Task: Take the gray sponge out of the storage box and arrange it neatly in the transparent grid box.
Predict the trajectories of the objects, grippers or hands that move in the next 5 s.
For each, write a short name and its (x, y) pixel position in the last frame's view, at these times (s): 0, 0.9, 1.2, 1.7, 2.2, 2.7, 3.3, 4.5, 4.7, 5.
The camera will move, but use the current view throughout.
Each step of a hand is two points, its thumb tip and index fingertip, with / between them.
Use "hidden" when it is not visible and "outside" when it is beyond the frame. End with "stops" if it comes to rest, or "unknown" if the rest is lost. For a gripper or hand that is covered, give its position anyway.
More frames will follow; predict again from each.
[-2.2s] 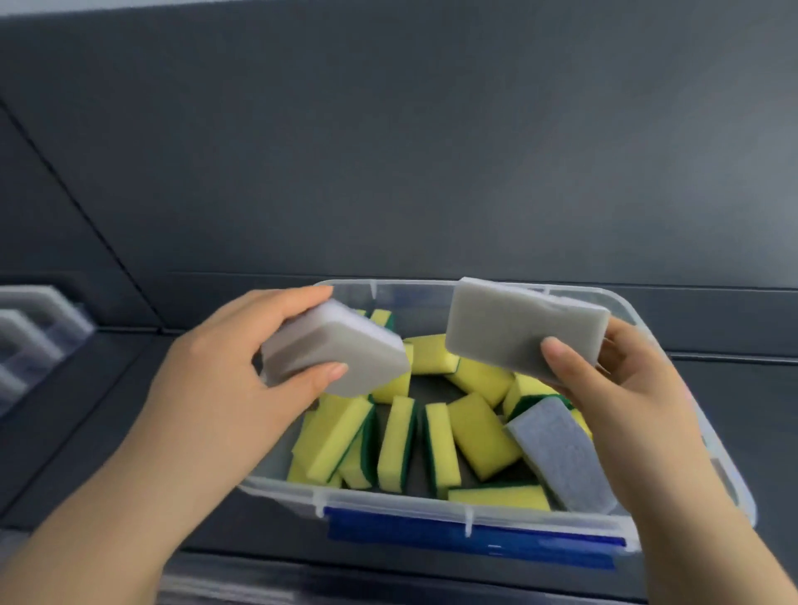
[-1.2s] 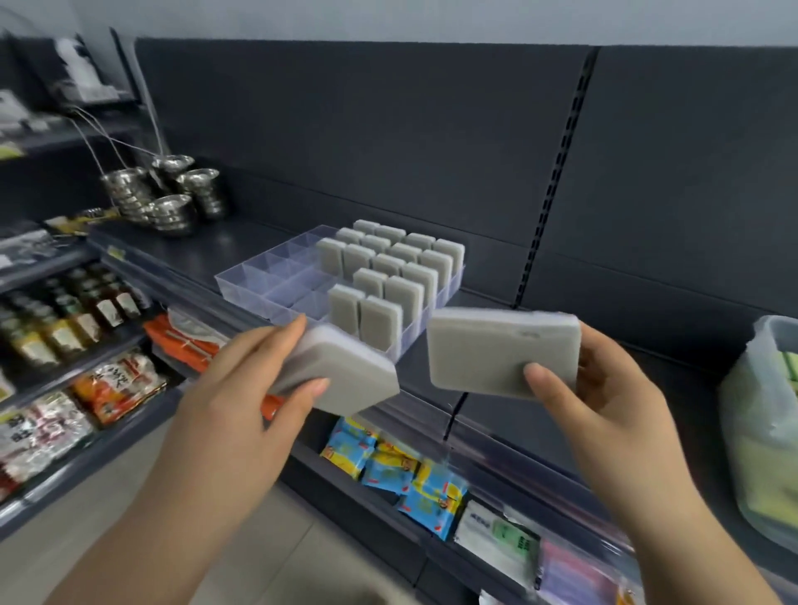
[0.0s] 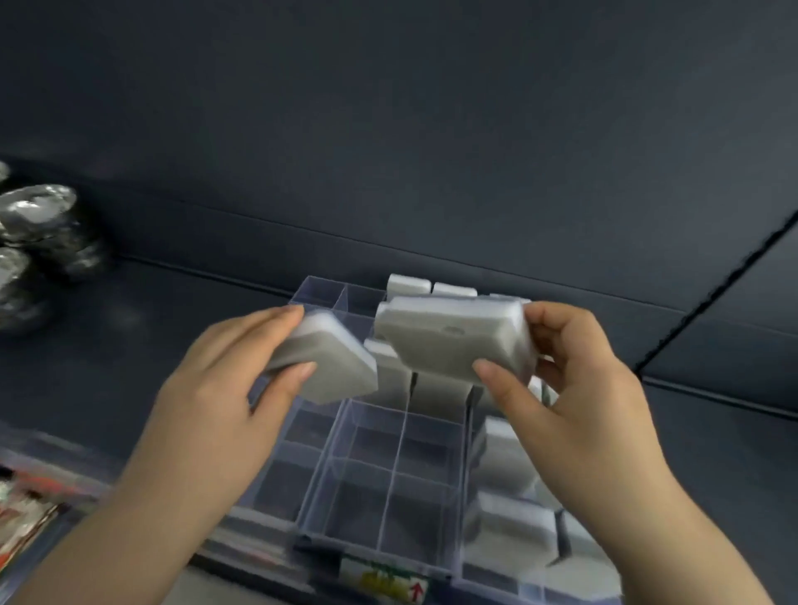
gray sponge: (324, 358) (297, 376) (289, 374) (337, 397) (354, 410) (378, 425) (433, 460) hidden hidden hidden
gray sponge: (454, 337) (426, 430) (425, 436) (426, 436) (427, 437) (427, 439) hidden hidden hidden hidden
left hand: (303, 368)/(297, 309) (276, 380)/(290, 320) (264, 380)/(280, 322) (318, 396)/(334, 345) (358, 398)/(375, 343) (383, 419)/(399, 376) (484, 430)/(512, 366) outside outside outside
right hand: (472, 373)/(503, 325) (435, 420)/(434, 376) (434, 427)/(433, 394) (455, 431)/(443, 403) (452, 432)/(442, 402) (450, 434)/(441, 404) (548, 447)/(576, 362) unknown

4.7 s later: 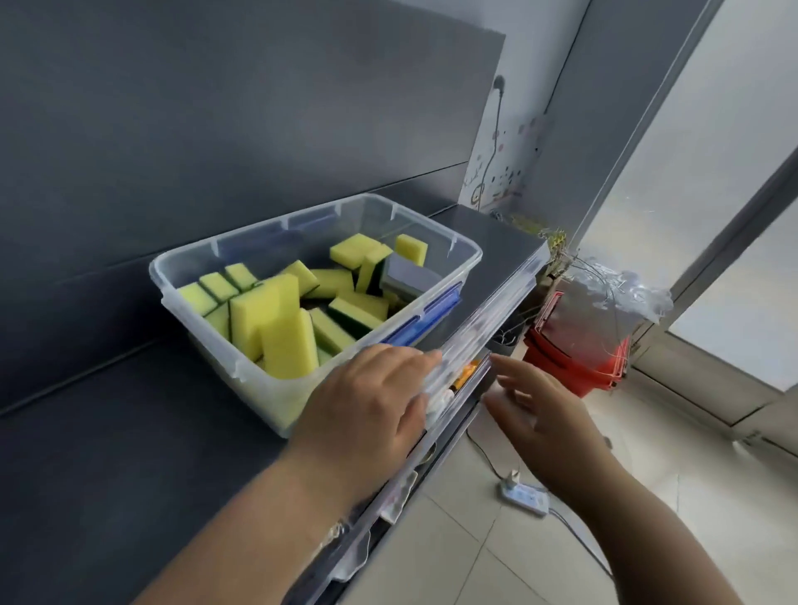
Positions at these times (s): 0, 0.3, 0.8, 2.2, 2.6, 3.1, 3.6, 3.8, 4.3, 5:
gray sponge: (409, 277) (409, 277) (410, 275) (383, 242) (380, 246) (373, 242) (374, 230) (380, 209) (291, 469) hidden
gray sponge: hidden hidden hidden (422, 293) (416, 291) (390, 219) (399, 202) (398, 201) (369, 314) hidden
left hand: (421, 397)/(435, 355) (395, 311)/(401, 280) (356, 254)/(338, 236) (360, 243)/(355, 203) (356, 245)/(349, 209) (349, 239)/(352, 210) (344, 231)/(341, 203) (348, 209)/(331, 182) (250, 468)/(167, 410) unknown
right hand: (487, 402)/(482, 352) (479, 299)/(472, 268) (387, 275)/(380, 261) (434, 288)/(413, 280) (430, 286)/(413, 279) (403, 235)/(387, 203) (395, 222)/(390, 177) (401, 220)/(398, 188) (351, 330)/(377, 243) unknown

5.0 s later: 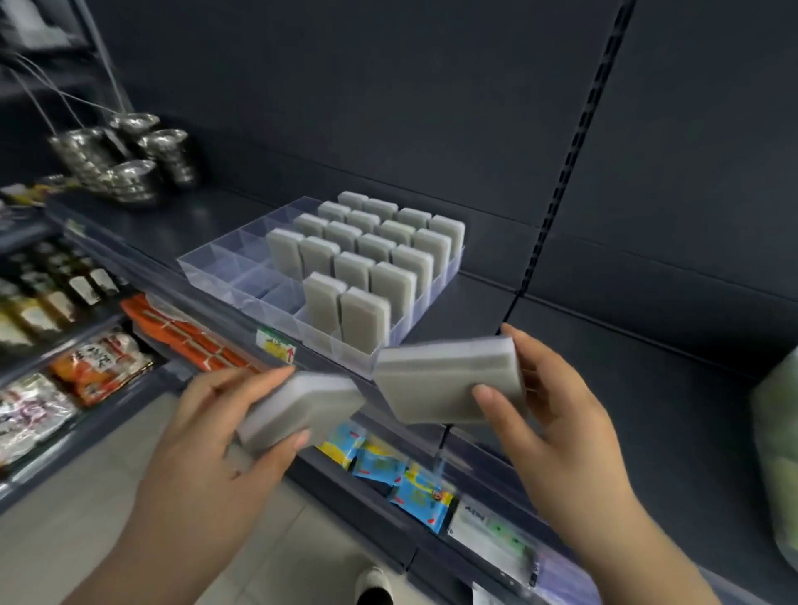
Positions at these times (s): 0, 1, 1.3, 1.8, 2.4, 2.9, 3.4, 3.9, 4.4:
gray sponge: (301, 409) (233, 221) (211, 208) (189, 207) (179, 213) (208, 225) (235, 253) (216, 240) (189, 241)
gray sponge: (449, 380) (287, 184) (252, 189) (270, 253) (265, 268) (274, 277) (278, 281) stops
left hand: (308, 450)/(305, 376) (223, 226)/(231, 193) (199, 213)/(216, 190) (180, 215)/(205, 197) (174, 225)/(196, 205) (224, 243)/(240, 219) (255, 267)/(277, 249) (249, 255)/(274, 231) (279, 319)/(321, 298)
right hand: (481, 396)/(497, 334) (315, 199)/(325, 164) (272, 209)/(273, 167) (276, 267)/(288, 232) (280, 268)/(282, 234) (289, 278)/(290, 242) (292, 280)/(297, 247) (275, 256)/(296, 217) (307, 343)/(361, 298)

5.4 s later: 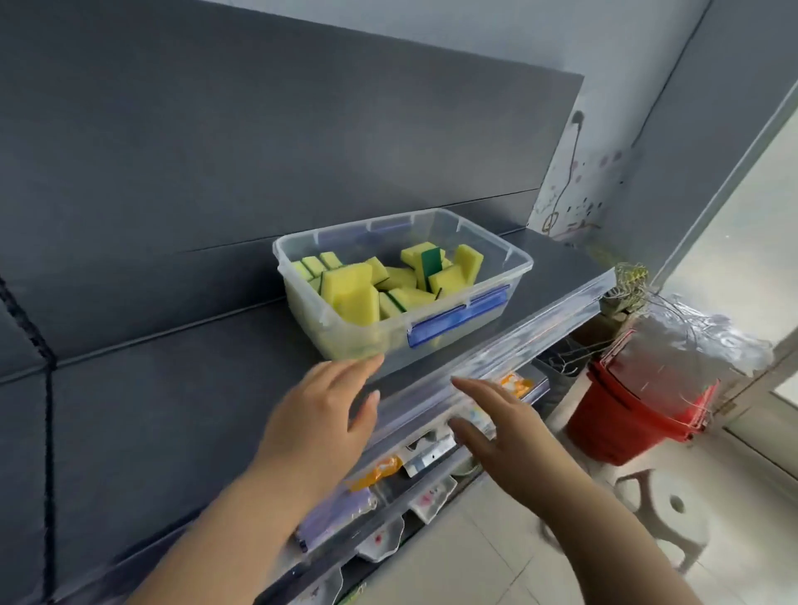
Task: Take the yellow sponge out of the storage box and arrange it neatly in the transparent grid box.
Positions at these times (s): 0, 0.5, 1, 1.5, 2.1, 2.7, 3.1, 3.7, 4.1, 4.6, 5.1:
yellow sponge with green scouring pad: (429, 264) (429, 264) (429, 264) (455, 234) (461, 240) (395, 239) (189, 441) outside outside hidden outside
yellow sponge with green scouring pad: (347, 284) (347, 284) (347, 284) (357, 287) (398, 261) (303, 288) outside hidden hidden hidden hidden
left hand: (374, 397)/(382, 357) (396, 281)/(402, 257) (376, 253)/(374, 229) (373, 262)/(366, 250) (411, 249)/(406, 216) (321, 298)/(306, 245) outside unknown
right hand: (447, 421)/(444, 373) (479, 270)/(472, 257) (433, 263)/(413, 251) (458, 230)/(452, 217) (460, 245)/(468, 230) (398, 254)/(412, 209) (222, 449)/(218, 391) outside outside unknown

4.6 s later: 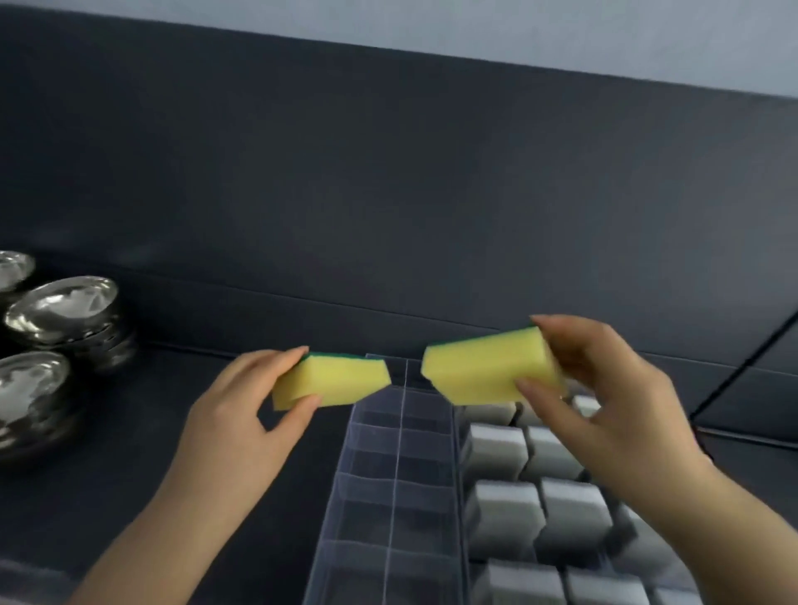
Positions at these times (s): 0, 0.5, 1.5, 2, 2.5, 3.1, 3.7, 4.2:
yellow sponge with green scouring pad: (490, 368) (390, 344) (387, 364) (391, 360) (393, 354) (395, 346) stops
yellow sponge with green scouring pad: (332, 380) (282, 371) (261, 380) (323, 351) (388, 356) (390, 369) (385, 372) (375, 374)
left hand: (310, 406)/(307, 352) (263, 391)/(268, 343) (243, 405)/(251, 355) (312, 359)/(318, 318) (388, 344)/(393, 319) (379, 350)/(381, 352) (344, 362)/(378, 337) (344, 343)/(360, 315)
right hand: (518, 387)/(528, 320) (394, 340)/(395, 306) (409, 365)/(391, 338) (420, 345)/(410, 326) (400, 353)/(400, 324) (418, 367)/(408, 357) (413, 384)/(400, 340) (396, 361)/(399, 317)

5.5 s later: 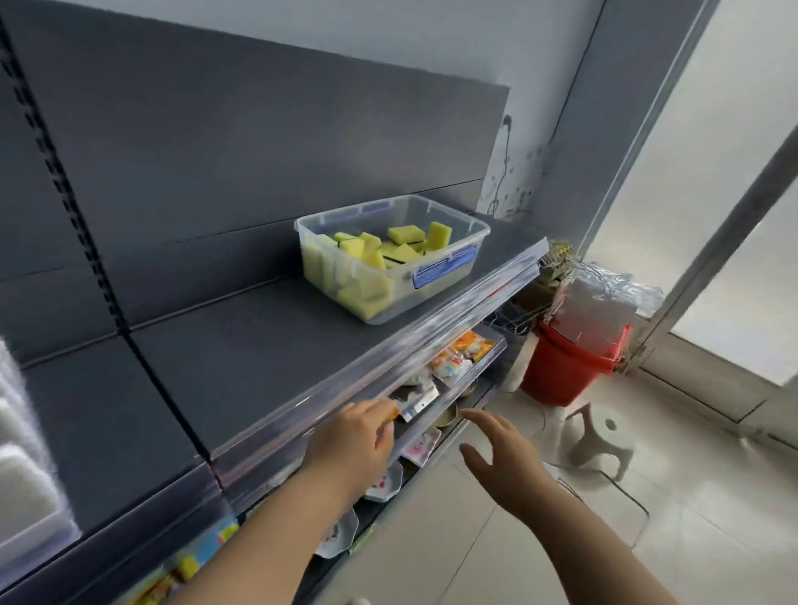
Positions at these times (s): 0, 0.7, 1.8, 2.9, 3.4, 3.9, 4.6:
yellow sponge with green scouring pad: (405, 233) (405, 233) (417, 232) (407, 211) (302, 365) (22, 401) outside
yellow sponge with green scouring pad: hidden (372, 224) (352, 257) (370, 222) (202, 491) outside outside
left hand: (389, 419)/(400, 398) (403, 235)/(411, 225) (362, 244)/(356, 234) (382, 228)/(369, 203) (238, 511)/(186, 481) outside unknown
right hand: (458, 443)/(455, 405) (458, 243)/(453, 225) (422, 222)/(415, 208) (434, 206)/(423, 193) (319, 374)/(325, 335) (79, 396)/(59, 348) outside

